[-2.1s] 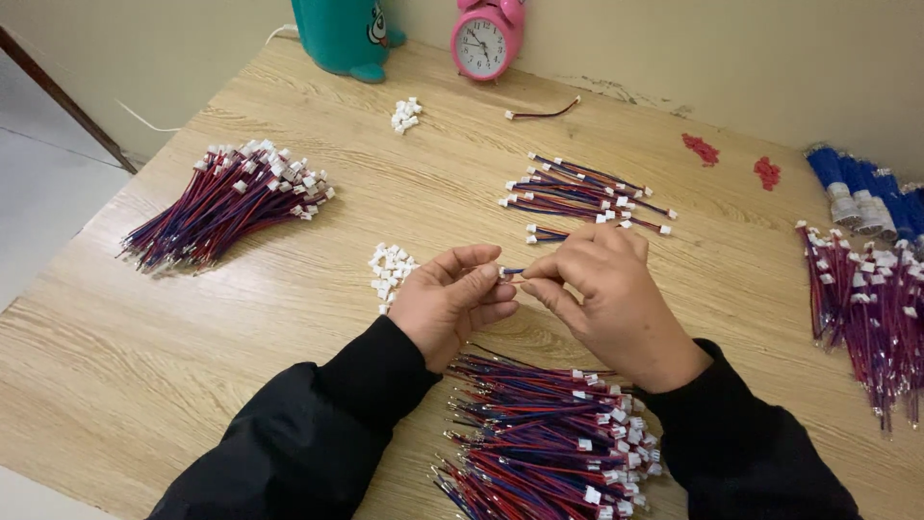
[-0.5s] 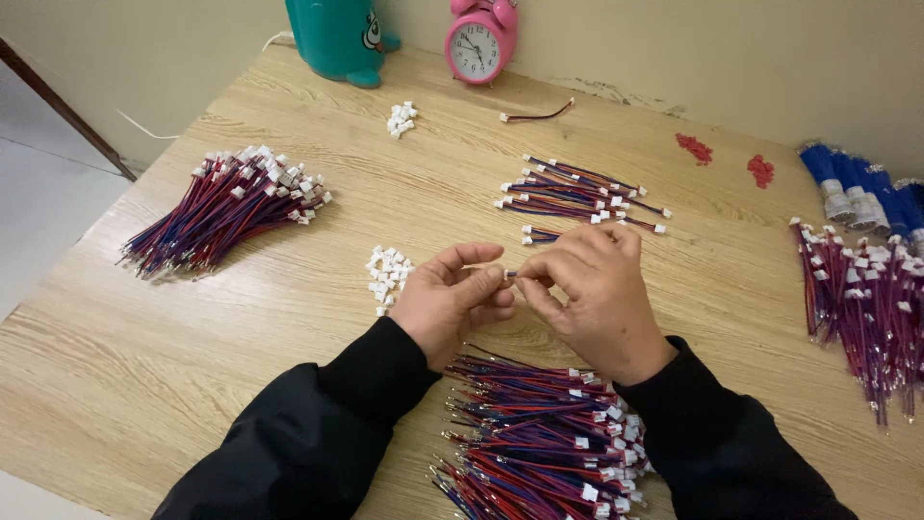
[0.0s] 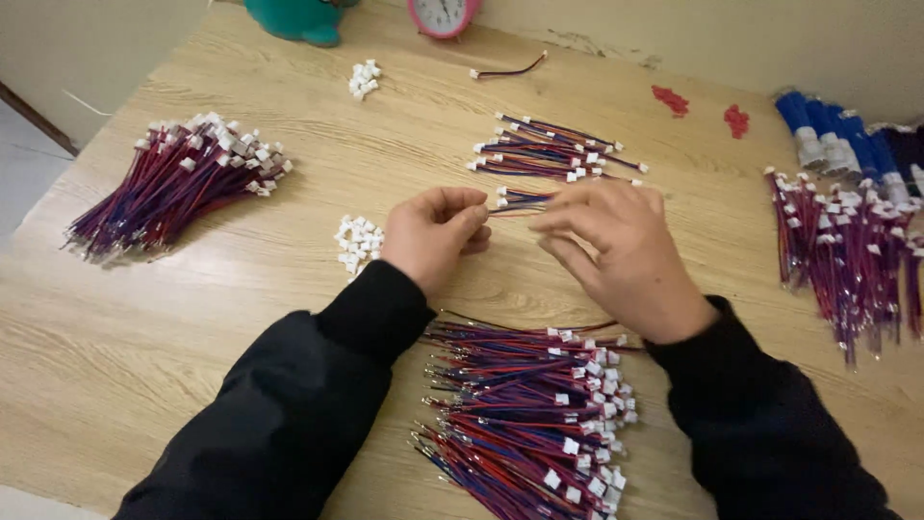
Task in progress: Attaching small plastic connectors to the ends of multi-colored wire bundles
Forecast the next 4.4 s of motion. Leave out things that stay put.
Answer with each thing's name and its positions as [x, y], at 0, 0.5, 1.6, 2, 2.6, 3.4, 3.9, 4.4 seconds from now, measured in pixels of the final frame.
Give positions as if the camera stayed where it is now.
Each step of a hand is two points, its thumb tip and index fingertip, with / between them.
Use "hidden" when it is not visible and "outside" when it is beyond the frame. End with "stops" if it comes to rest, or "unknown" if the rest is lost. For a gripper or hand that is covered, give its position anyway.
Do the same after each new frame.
red and blue wire pair with white plugs: [527, 326] [543, 328] [522, 283] [501, 276] [503, 260] stops
left hand: [486, 212]/[481, 199] [523, 313]/[533, 290] [467, 280]/[469, 288] [476, 283]/[477, 276] [475, 264]/[474, 260] [479, 260]/[473, 248] [477, 257]/[473, 245] [469, 250]/[471, 251]
right hand: [543, 241]/[535, 229] [562, 334]/[563, 330] [571, 281]/[567, 236] [486, 276]/[490, 284] [491, 259]/[490, 267] [496, 250]/[497, 271] [494, 251]/[497, 273] [494, 253]/[490, 264]

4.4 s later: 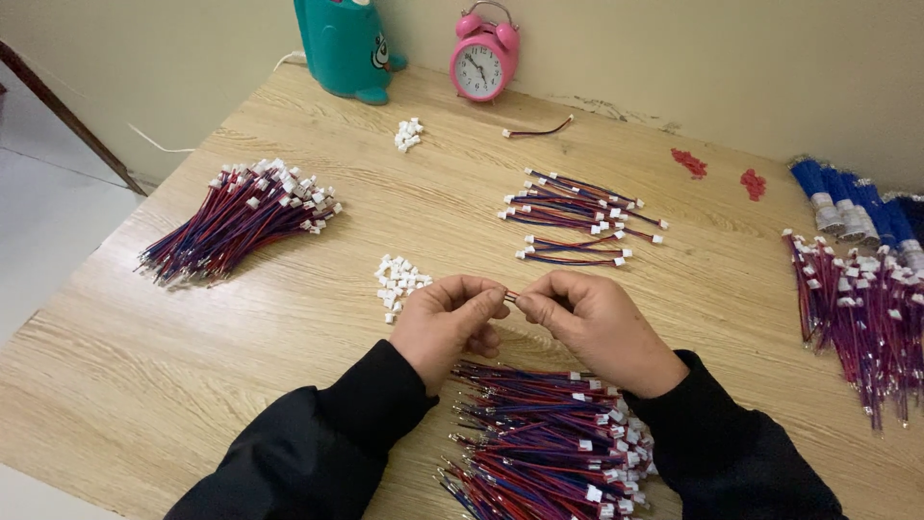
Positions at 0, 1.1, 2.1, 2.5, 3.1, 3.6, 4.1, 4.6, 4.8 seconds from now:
red and blue wire pair with white plugs: [534, 302] [529, 303] [527, 308] [525, 319] [524, 324] [527, 324] [533, 315] stops
left hand: [500, 293]/[501, 294] [497, 299]/[502, 303] [500, 313]/[502, 297] [402, 275]/[407, 261] [432, 307]/[430, 289] [452, 323]/[447, 308] [492, 289]/[497, 284] [493, 299]/[500, 293] [495, 302]/[502, 299]

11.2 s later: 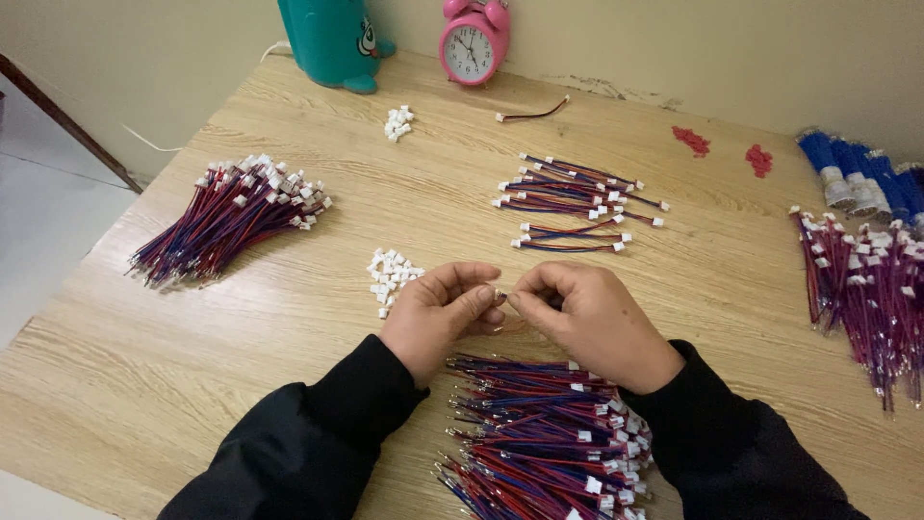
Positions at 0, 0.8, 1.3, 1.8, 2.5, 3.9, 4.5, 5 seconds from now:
red and blue wire pair with white plugs: [527, 309] [528, 307] [525, 309] [535, 285] [541, 289] [538, 293] [538, 297] [547, 289]
left hand: [490, 290]/[496, 276] [498, 295]/[503, 291] [499, 294]/[505, 292] [482, 276]/[486, 271] [481, 280]/[489, 272] [485, 287]/[493, 279] [494, 290]/[503, 285] [498, 284]/[495, 259]
right hand: [516, 298]/[515, 298] [520, 300]/[518, 302] [510, 301]/[509, 302] [512, 286]/[501, 277] [500, 302]/[504, 297] [510, 293]/[516, 300] [503, 290]/[510, 294] [509, 285]/[514, 287]

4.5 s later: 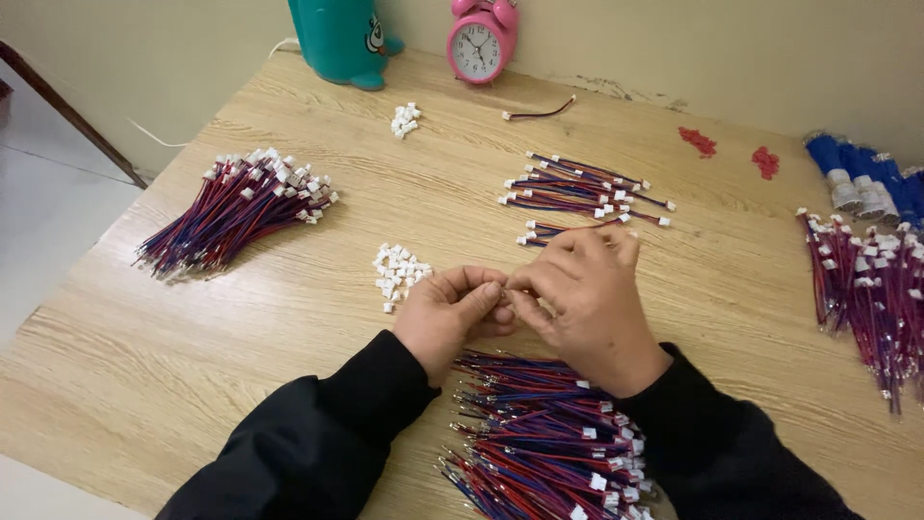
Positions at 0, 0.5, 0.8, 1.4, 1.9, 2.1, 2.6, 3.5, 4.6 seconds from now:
red and blue wire pair with white plugs: [543, 295] [553, 286] [555, 288] [580, 260] stops
red and blue wire pair with white plug: hidden hidden hidden [544, 360] [601, 359] [635, 337] [598, 312] [569, 284] [541, 286]
small white plastic connector: [502, 293] [508, 281] [514, 282] [536, 250] stops
left hand: [499, 287]/[508, 282] [503, 280]/[501, 256] [511, 283]/[515, 261] [530, 327]/[536, 306] [549, 380]/[550, 373] [546, 385]/[545, 380] [599, 343]/[598, 295] [505, 294]/[509, 290] [511, 280]/[513, 277]
right hand: [509, 286]/[516, 289] [515, 281]/[520, 283] [523, 282]/[522, 285] [585, 357]/[583, 350] [649, 362]/[654, 355] [689, 338]/[688, 333] [617, 322]/[614, 302] [635, 279]/[628, 252] [529, 279]/[529, 299]

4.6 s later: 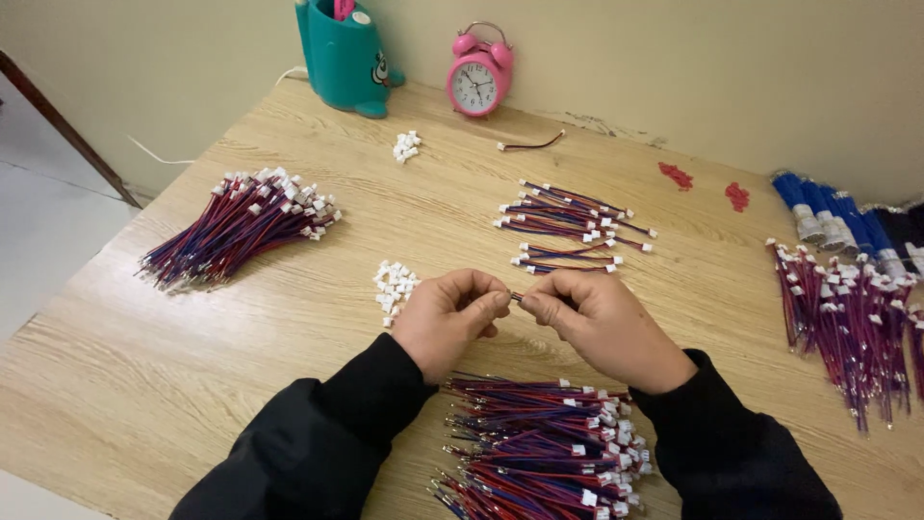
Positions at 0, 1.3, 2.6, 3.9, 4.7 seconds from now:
red and blue wire pair with white plug: [537, 302] [532, 306] [524, 330] stops
small white plastic connector: hidden hidden [462, 312] [502, 316] [506, 320]
left hand: [507, 297]/[509, 294] [511, 291]/[513, 288] [460, 320]/[459, 304] [496, 317]/[502, 306] [502, 318]/[502, 315]
right hand: [526, 295]/[526, 314] [524, 298]/[519, 296] [513, 324]/[506, 322] [523, 324]/[522, 324] [516, 320]/[518, 326]

